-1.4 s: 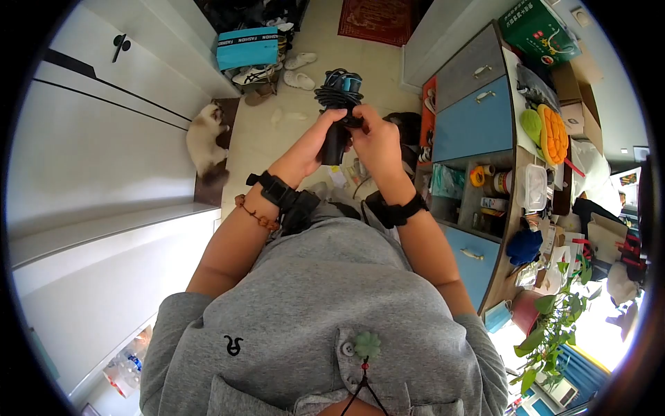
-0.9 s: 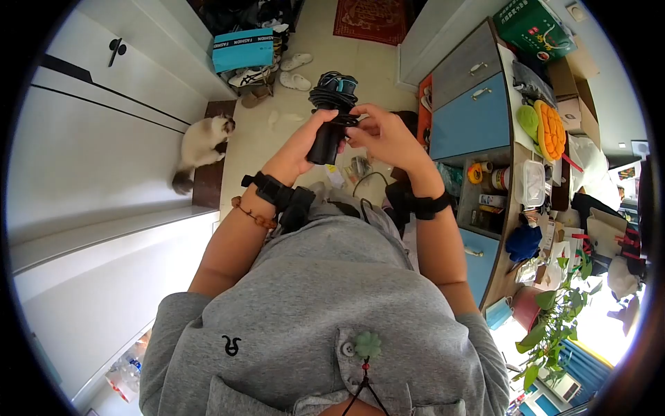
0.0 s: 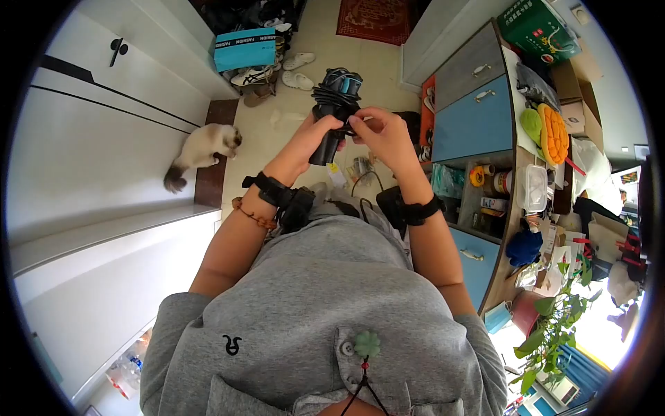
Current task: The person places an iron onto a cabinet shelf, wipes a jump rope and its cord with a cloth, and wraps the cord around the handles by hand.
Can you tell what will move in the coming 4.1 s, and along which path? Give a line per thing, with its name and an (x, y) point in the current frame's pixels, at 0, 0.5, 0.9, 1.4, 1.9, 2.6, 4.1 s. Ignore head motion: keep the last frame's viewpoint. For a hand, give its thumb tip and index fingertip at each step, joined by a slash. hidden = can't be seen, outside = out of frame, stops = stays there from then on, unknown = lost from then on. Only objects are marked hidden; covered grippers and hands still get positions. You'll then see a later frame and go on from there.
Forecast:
black and blue iron with wrapped cord: (335, 108) (336, 107) (345, 106) (346, 107) (370, 116) (348, 97) (456, 151)
left hand: (339, 119)/(344, 120) (348, 124)/(345, 114) (353, 142)/(356, 130) (350, 146)/(357, 135) (364, 158)/(381, 139) (339, 103)/(355, 118) (444, 172)/(441, 141)
right hand: (352, 127)/(354, 120) (353, 123)/(361, 122) (390, 93)/(393, 87) (390, 107)/(378, 96) (413, 98)/(407, 93) (393, 105)/(394, 101) (457, 156)/(455, 149)

